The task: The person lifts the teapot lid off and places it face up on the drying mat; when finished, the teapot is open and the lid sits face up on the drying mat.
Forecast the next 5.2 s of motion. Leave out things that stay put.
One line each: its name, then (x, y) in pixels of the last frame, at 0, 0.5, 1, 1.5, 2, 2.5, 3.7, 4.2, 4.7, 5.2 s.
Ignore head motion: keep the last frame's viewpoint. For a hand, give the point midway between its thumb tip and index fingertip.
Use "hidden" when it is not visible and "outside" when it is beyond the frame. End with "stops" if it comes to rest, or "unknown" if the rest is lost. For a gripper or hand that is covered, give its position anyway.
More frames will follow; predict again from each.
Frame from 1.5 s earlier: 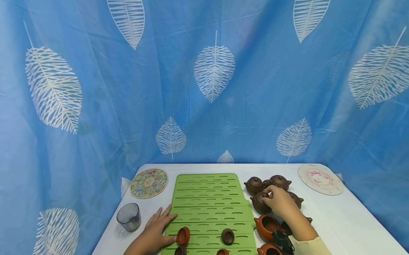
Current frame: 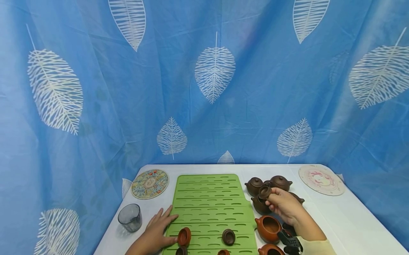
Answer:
dark brown teapot lid: (265, 193) (257, 191) (240, 192) (218, 197) (198, 202) (187, 214) (190, 214) stops
right hand: (266, 196) (257, 193) (239, 193) (217, 199) (197, 205) (189, 217) (195, 213) (216, 197) (252, 191) (280, 188)

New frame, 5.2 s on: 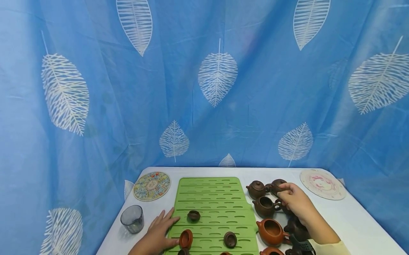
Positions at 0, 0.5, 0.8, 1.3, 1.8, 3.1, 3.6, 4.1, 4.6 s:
dark brown teapot lid: (291, 201) (291, 201) (291, 201) (292, 202) (291, 199) (275, 192) (252, 190) (233, 193) (223, 208)
right hand: (281, 191) (293, 197) (296, 203) (294, 201) (296, 200) (274, 195) (253, 193) (234, 195) (226, 210)

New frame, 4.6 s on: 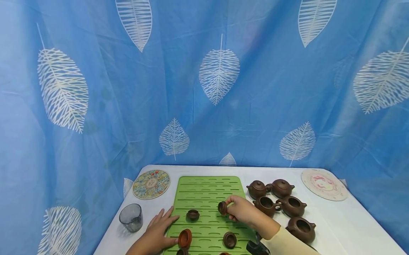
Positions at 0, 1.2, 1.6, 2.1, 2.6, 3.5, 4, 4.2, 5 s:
right hand: (226, 209) (230, 213) (231, 209) (232, 207) (243, 192) (261, 185) (259, 186) (261, 184) (259, 181)

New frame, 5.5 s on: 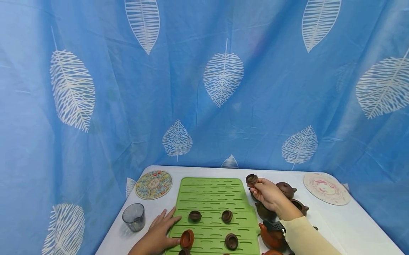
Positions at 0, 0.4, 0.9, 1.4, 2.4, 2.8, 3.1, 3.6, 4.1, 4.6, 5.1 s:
dark brown teapot lid: (252, 180) (242, 179) (227, 179) (209, 185) (192, 201) stops
right hand: (253, 183) (244, 181) (229, 181) (211, 188) (196, 204) (199, 203) (205, 200) (220, 189) (234, 187) (254, 184) (278, 182)

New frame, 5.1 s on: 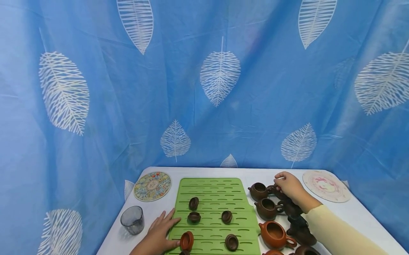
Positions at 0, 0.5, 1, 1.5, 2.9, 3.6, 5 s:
dark brown teapot lid: (283, 185) (283, 185) (282, 185) (285, 180) (272, 176) (242, 178) (223, 196)
right hand: (277, 180) (287, 183) (287, 185) (291, 183) (274, 179) (246, 182) (228, 199)

